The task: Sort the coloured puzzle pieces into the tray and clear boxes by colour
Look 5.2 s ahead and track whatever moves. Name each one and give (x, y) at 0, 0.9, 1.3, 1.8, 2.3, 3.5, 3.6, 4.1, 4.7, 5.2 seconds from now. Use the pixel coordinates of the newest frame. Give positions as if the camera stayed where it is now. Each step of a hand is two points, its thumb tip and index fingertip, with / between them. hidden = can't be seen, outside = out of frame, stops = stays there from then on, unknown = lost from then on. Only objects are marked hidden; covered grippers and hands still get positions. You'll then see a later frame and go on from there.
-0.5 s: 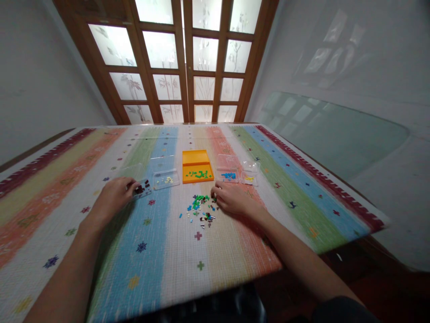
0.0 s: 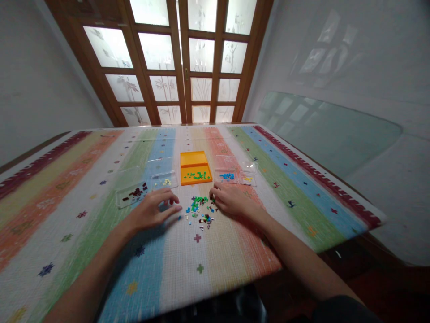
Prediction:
white puzzle piece: hidden hidden (191, 213) (190, 211) (191, 206) (160, 180) (160, 181) hidden hidden hidden
white puzzle piece: hidden hidden hidden hidden hidden hidden hidden hidden (199, 210) (191, 198)
left hand: (180, 207)/(177, 208) (189, 216)/(195, 217) (189, 216)/(193, 219) (189, 214)/(190, 220) (186, 213)/(188, 220) (156, 183)/(162, 182) (155, 184)/(163, 182) (190, 204)/(193, 205) (200, 211)/(199, 213) (190, 199)/(191, 201)

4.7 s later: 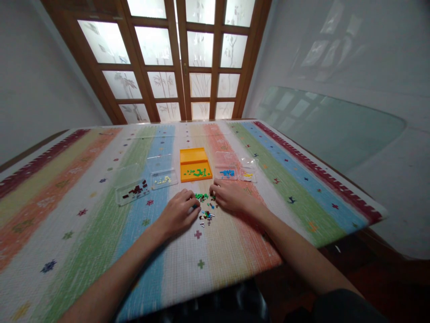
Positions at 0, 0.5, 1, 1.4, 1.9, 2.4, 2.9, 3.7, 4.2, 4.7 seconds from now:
white puzzle piece: (199, 206) (191, 195) (159, 179) hidden hidden hidden hidden hidden hidden hidden
left hand: (200, 207)/(199, 210) (190, 196)/(192, 198) (157, 181)/(159, 183) (166, 184)/(168, 182) (177, 192)/(171, 207) (177, 195)/(171, 209) stops
right hand: (216, 195)/(212, 196) (216, 195)/(212, 196) (216, 195)/(213, 197) (217, 194)/(213, 197) (218, 196)/(210, 198) (215, 197)/(207, 200) (213, 194)/(206, 196) (208, 193)/(204, 193) (215, 200)/(208, 196) (218, 196)/(209, 196)

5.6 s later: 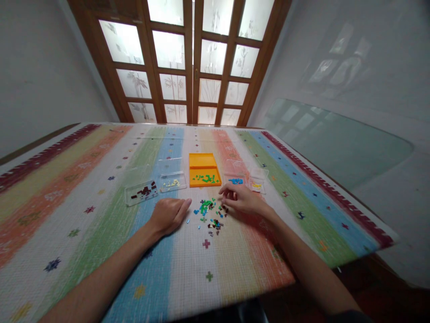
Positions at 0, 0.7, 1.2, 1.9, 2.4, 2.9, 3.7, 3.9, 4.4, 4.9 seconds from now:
green puzzle piece: hidden hidden hidden hidden hidden hidden (215, 199) (216, 196) (213, 176) (214, 176)
right hand: (222, 201)/(220, 199) (218, 201)/(216, 200) (220, 210)/(217, 202) (218, 204)/(215, 201) (221, 204)/(217, 200) (218, 204)/(212, 201) (223, 204)/(217, 205) (221, 199)/(217, 202) (216, 179)/(213, 178) (217, 179)/(209, 179)

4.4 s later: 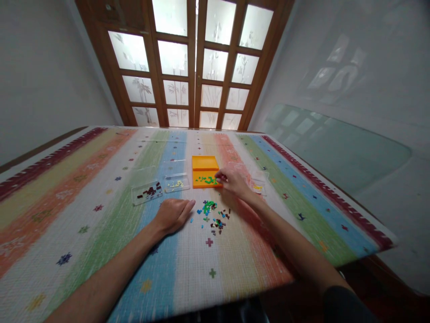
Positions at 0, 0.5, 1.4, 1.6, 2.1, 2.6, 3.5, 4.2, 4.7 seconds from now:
green puzzle piece: hidden hidden (209, 202) (208, 203) (210, 196) (216, 179) hidden hidden hidden
right hand: (218, 181)/(215, 180) (219, 180)/(212, 181) (213, 204)/(209, 206) (211, 205)/(208, 209) (213, 198)/(211, 200) (218, 180)/(215, 180) (226, 218)/(226, 219) (219, 206)/(215, 208) (218, 205)/(217, 206)

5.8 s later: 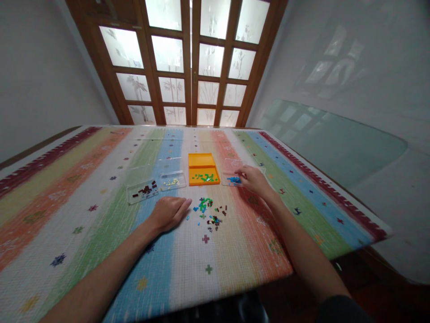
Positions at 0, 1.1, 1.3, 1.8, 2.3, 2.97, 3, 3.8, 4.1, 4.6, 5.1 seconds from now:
blue puzzle piece: (196, 209) (194, 208) (193, 207) (197, 205) (213, 183) (235, 173) (235, 173) hidden hidden hidden hidden
blue puzzle piece: hidden hidden hidden hidden hidden hidden hidden (201, 209) (201, 209) (228, 177) (235, 179)
right hand: (240, 176)/(234, 176) (195, 211)/(193, 212) (197, 209)/(193, 211) (202, 206)/(199, 210) (214, 187)/(211, 188) (239, 176)/(233, 174) (239, 176)/(232, 175) (201, 211)/(201, 211) (201, 210)/(203, 212) (230, 178)/(229, 179) (239, 176)/(233, 176)

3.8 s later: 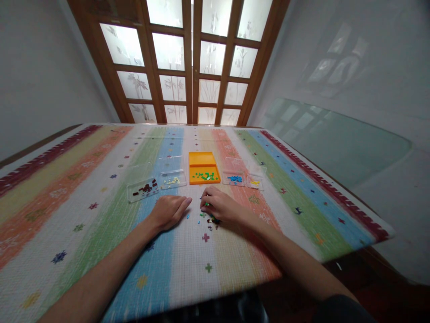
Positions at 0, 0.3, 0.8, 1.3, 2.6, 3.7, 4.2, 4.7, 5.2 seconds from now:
blue puzzle piece: (202, 208) (201, 208) (229, 176) (235, 178) hidden hidden hidden hidden hidden
dark red puzzle piece: hidden hidden hidden hidden (219, 210) (201, 200) (182, 186) hidden hidden
dark red puzzle piece: hidden hidden hidden hidden hidden hidden hidden (216, 201) (201, 203)
left hand: (189, 202)/(182, 211) (189, 201)/(182, 212) (189, 202)/(182, 212) (189, 202)/(182, 212) (192, 203)/(185, 213) (202, 205)/(202, 200) (181, 188)/(183, 187) (193, 201)/(196, 201) (199, 208)/(205, 206)
right hand: (201, 209)/(201, 210) (201, 209)/(203, 211) (231, 177)/(229, 178) (240, 175)/(233, 175) (221, 211)/(218, 212) (201, 202)/(199, 203) (221, 201)/(219, 198) (221, 204)/(218, 206) (201, 206)/(201, 207)

